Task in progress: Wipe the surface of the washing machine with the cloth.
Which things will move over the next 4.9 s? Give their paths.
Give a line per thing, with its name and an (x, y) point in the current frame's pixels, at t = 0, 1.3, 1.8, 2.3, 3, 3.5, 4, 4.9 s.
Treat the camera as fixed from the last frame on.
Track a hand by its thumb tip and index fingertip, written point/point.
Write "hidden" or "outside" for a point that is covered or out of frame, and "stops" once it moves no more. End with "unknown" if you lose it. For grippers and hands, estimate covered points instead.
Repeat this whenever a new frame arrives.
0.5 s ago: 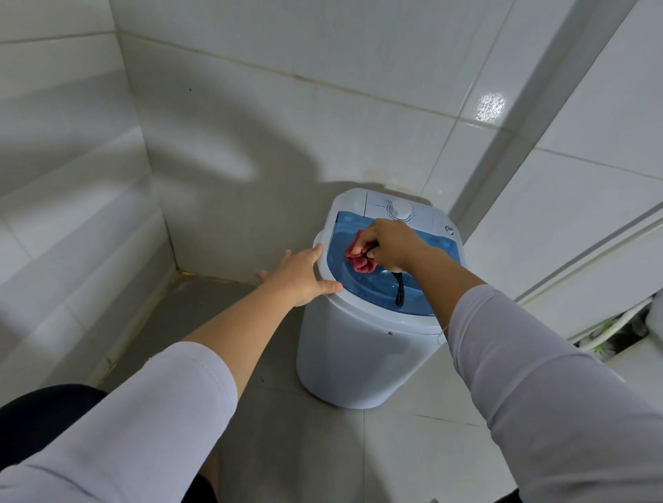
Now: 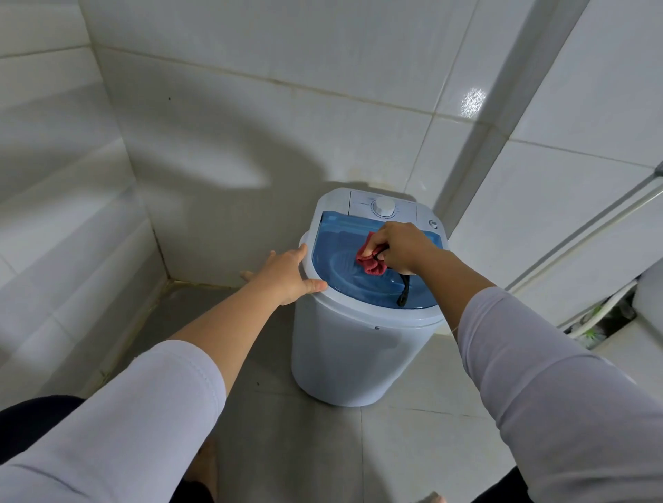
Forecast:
red cloth with black trim: (372, 259) (450, 280) (340, 251) (331, 273) (366, 294) (412, 298) (444, 302) (414, 250)
left hand: (327, 281)/(304, 240) (324, 284)/(302, 242) (306, 239)/(299, 216) (311, 244)/(312, 222) (331, 282)/(309, 236) stops
right hand: (385, 253)/(364, 251) (468, 275)/(445, 275) (351, 244)/(332, 241) (338, 267)/(318, 266) (376, 287)/(350, 293) (423, 291)/(397, 296) (459, 299)/(430, 299) (418, 262)/(408, 242)

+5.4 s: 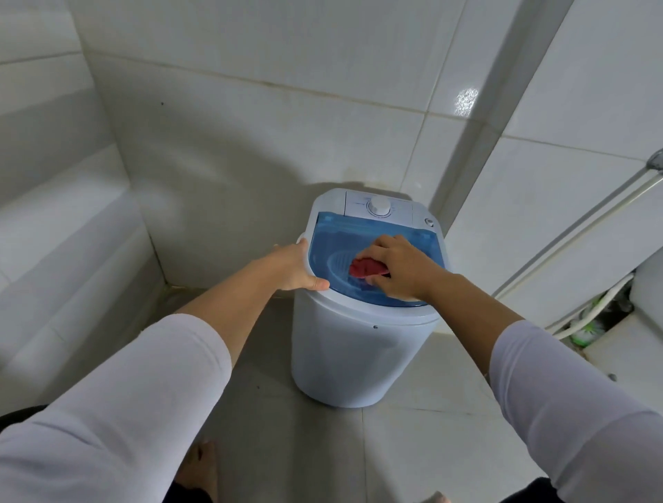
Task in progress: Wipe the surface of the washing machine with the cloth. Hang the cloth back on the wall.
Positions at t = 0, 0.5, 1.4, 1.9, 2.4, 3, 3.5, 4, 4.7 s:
red cloth with black trim: (368, 269) (361, 272) (382, 275) (373, 268) (397, 249) (398, 249) (393, 209) (337, 97) outside
left hand: (330, 282)/(304, 241) (330, 284)/(305, 239) (329, 287)/(304, 240) (329, 287)/(304, 242) (331, 288)/(310, 253) (379, 240)/(373, 227) (387, 168)/(389, 176) (323, 11)/(328, 29) outside
right hand: (368, 277)/(354, 255) (361, 264)/(348, 262) (382, 274)/(372, 274) (371, 262)/(363, 268) (400, 227)/(393, 226) (408, 219)/(406, 219) (430, 185)/(430, 179) (406, 68)/(379, 67) outside

